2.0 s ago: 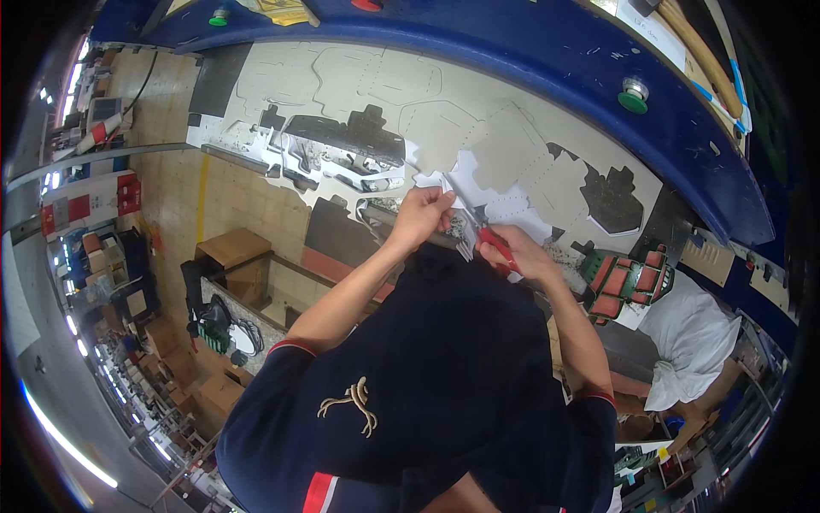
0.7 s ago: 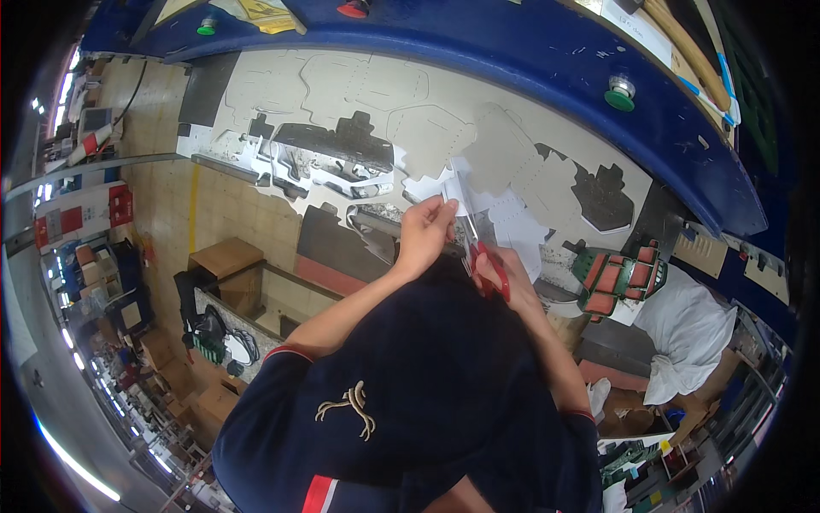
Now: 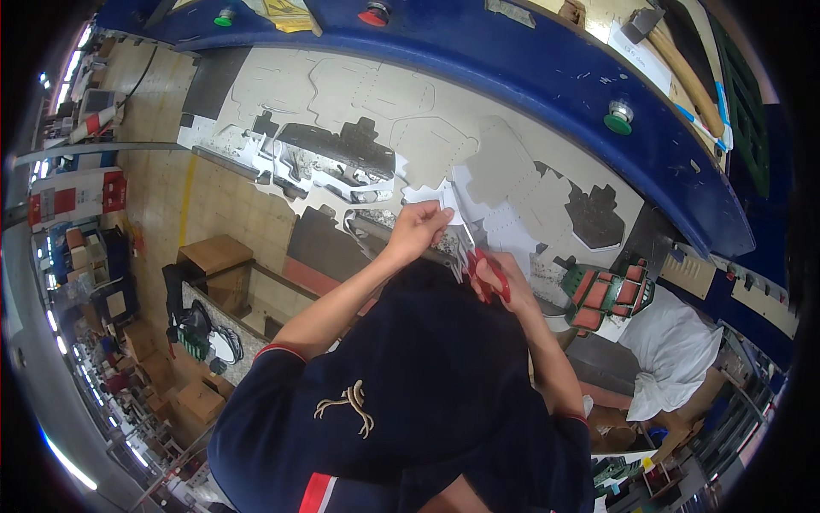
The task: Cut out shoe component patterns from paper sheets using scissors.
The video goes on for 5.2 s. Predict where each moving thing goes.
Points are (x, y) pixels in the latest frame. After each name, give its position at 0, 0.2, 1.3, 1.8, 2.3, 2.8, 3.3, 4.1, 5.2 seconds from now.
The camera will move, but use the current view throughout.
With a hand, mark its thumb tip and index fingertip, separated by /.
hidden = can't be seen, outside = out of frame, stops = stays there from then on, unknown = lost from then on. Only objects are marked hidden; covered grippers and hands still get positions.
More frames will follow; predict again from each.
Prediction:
red-handled scissors: (474, 249) (475, 247) (472, 165) (472, 165) (476, 174) (569, 207) (565, 237) (573, 281) (589, 163)
grey shoe pattern piece with white backing: (500, 190) (500, 186) (489, 161) (494, 166) (494, 169) (503, 207) (507, 206) (515, 204) outside
left hand: (450, 210)/(444, 229) (450, 208)/(444, 226) (433, 210)/(424, 214) (433, 211)/(430, 215) (355, 174)/(348, 181) (486, 200)/(543, 165) unknown
right hand: (481, 260)/(472, 277) (478, 260)/(473, 274) (462, 178)/(474, 179) (463, 177)/(473, 179) (465, 192)/(481, 193) (558, 228)/(580, 214) (547, 254)/(573, 243) (565, 277)/(584, 271) (556, 182)/(589, 161)

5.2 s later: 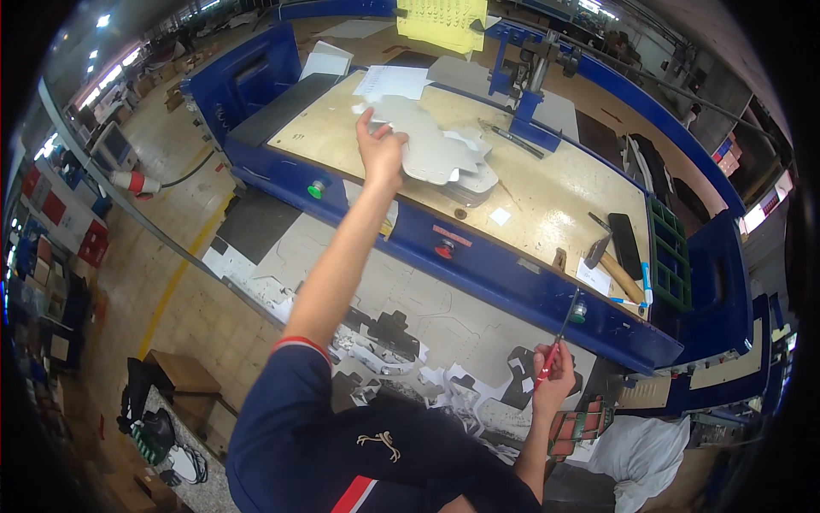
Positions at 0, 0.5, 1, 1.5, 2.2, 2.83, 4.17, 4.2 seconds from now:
red-handled scissors: (557, 341) (527, 384) (511, 424) (493, 423) (510, 414) (522, 394) (534, 356) (533, 354)
grey shoe pattern piece: (471, 353) (471, 353) (474, 349) (482, 347) (499, 361) (480, 356) (493, 361) (493, 361)
left hand: (416, 141)/(379, 113) (419, 209)/(408, 190) (474, 375)/(497, 353) (465, 357)/(481, 328) (469, 364)/(470, 345) (480, 353)/(473, 342) (484, 367)/(477, 349) (484, 368)/(477, 349)
right hand: (537, 356)/(557, 340) (514, 396)/(523, 388) (510, 429)/(508, 438) (492, 429)/(484, 431) (499, 423)/(497, 421) (500, 398)/(512, 389) (520, 370)/(535, 351) (519, 370)/(533, 352)

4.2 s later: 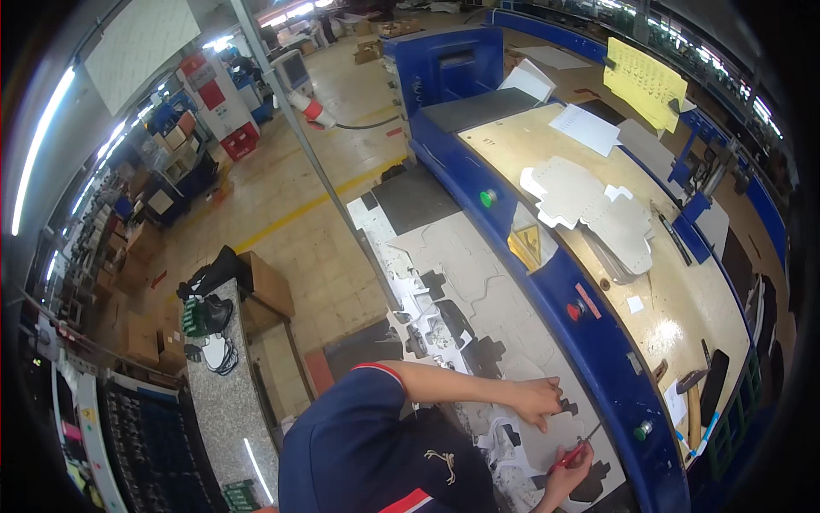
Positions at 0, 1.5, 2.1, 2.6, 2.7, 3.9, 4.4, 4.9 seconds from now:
red-handled scissors: (583, 445) (581, 438) (569, 443) (525, 450) (560, 465) (584, 439) (570, 432) (554, 477)
grey shoe pattern piece: (551, 431) (547, 437) (528, 442) (487, 416) (488, 424) (536, 411) (533, 413) (534, 403)
ragged white paper offcut: (507, 450) (504, 446) hidden hidden hidden (494, 454) (494, 443) (486, 436)
left hand: (538, 433)/(543, 414) (537, 434)/(544, 414) (529, 395)/(516, 431) (483, 411)/(484, 420) (482, 414)/(483, 423) (510, 421)/(511, 428) (537, 405)/(556, 387) (546, 404)/(549, 392)
right hand: (562, 452)/(584, 442) (569, 446)/(583, 434) (543, 457)/(569, 442) (507, 465)/(536, 447) (532, 477)/(564, 461) (564, 443)/(584, 435) (549, 438)/(570, 429) (539, 479)/(546, 475)

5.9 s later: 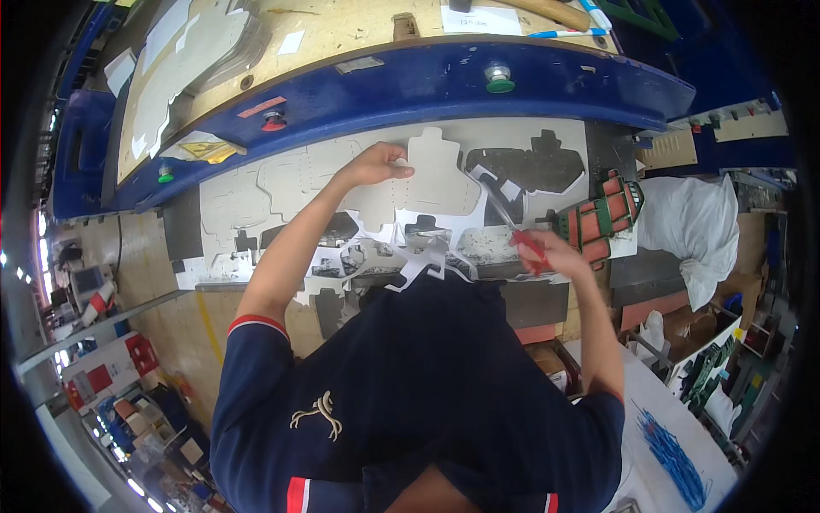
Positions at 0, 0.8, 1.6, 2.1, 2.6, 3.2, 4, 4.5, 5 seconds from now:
red-handled scissors: (516, 232) (396, 262) (393, 264) (408, 278) (398, 270) (406, 269) (403, 313) (370, 305) (369, 297)
grey shoe pattern piece: (413, 186) (390, 193) (369, 208) (361, 223) (364, 229) (367, 234) (370, 234) (374, 226) (373, 228)
ragged white paper offcut: (433, 249) (432, 254) (427, 267) (428, 273) (427, 267) (428, 263) (433, 267) stops
left hand: (409, 173)/(407, 170) (404, 178)/(399, 185) (371, 192)/(376, 192) (360, 218)/(371, 215) (366, 216)/(372, 225) (373, 210)/(385, 231) (376, 194)/(398, 235) (383, 188)/(402, 226) (378, 189)/(397, 223)
right hand: (517, 244)/(514, 250) (400, 262)/(378, 259) (387, 266)/(368, 268) (404, 277)/(381, 277) (391, 272)/(373, 273) (400, 280)/(374, 278) (408, 322)/(380, 308) (365, 315)/(346, 311) (365, 296)/(353, 301)

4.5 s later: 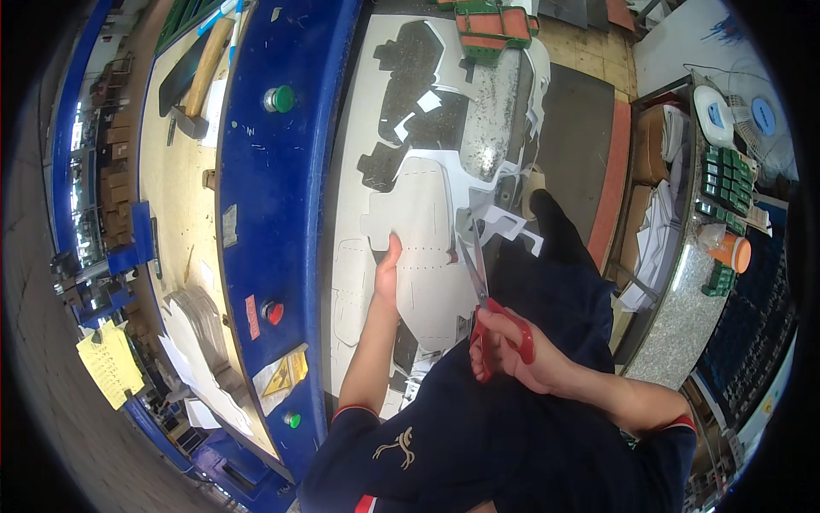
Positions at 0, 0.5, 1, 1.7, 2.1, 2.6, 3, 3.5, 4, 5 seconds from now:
red-handled scissors: (483, 301) (471, 299) (467, 275) (471, 269) (472, 273) (472, 272) (470, 269) (468, 268) (467, 266) (527, 212)
ragged white paper offcut: (496, 212) (494, 216) (493, 216) (495, 217) (496, 218) (496, 217) (495, 218) (493, 218) (492, 219) (502, 260)
right hand: (485, 313)/(482, 328) (462, 304)/(474, 316) (450, 297)/(474, 296) (462, 286)/(475, 295) (455, 294)/(478, 298) (461, 290)/(478, 298) (462, 285)/(478, 295) (459, 287)/(476, 297) (455, 284)/(473, 293) (552, 229)/(551, 219)

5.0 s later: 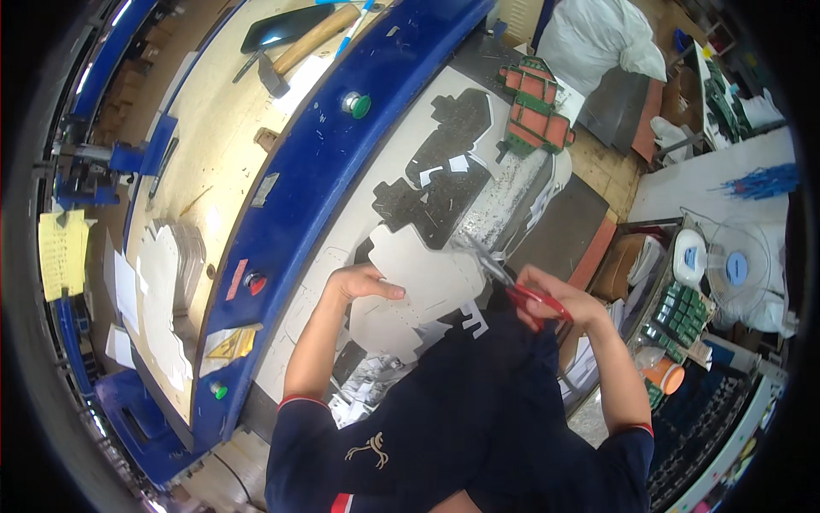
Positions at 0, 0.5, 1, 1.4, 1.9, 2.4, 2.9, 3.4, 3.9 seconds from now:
red-handled scissors: (509, 283) (505, 221) (488, 202) (466, 266) (460, 315) (451, 310) (444, 309) (449, 307) (454, 306)
grey shoe pattern piece: (413, 292) (378, 247) (366, 294) (365, 313) (373, 311) (380, 307) (382, 301) (377, 300) (336, 305)
white shoe pattern piece: hidden hidden hidden hidden hidden (422, 323) (422, 318) (427, 311) (399, 302)
ragged white paper offcut: (469, 315) (444, 270) (445, 255) (447, 274) (458, 268) (458, 268) (457, 276) (457, 278) (467, 273)
left hand: (401, 290)/(413, 277) (384, 252)/(375, 251) (357, 274)/(376, 269) (371, 314)/(388, 302) (370, 300)/(401, 299) (372, 317)/(382, 297) (369, 315)/(379, 294) (373, 311)/(368, 305) (330, 312)/(325, 304)
right hand: (525, 303)/(524, 296) (512, 241)/(518, 223) (497, 225)/(498, 199) (475, 292)/(462, 285) (441, 341)/(453, 322) (426, 336)/(435, 316) (425, 337)/(436, 314) (430, 332)/(443, 310) (434, 332)/(445, 310)

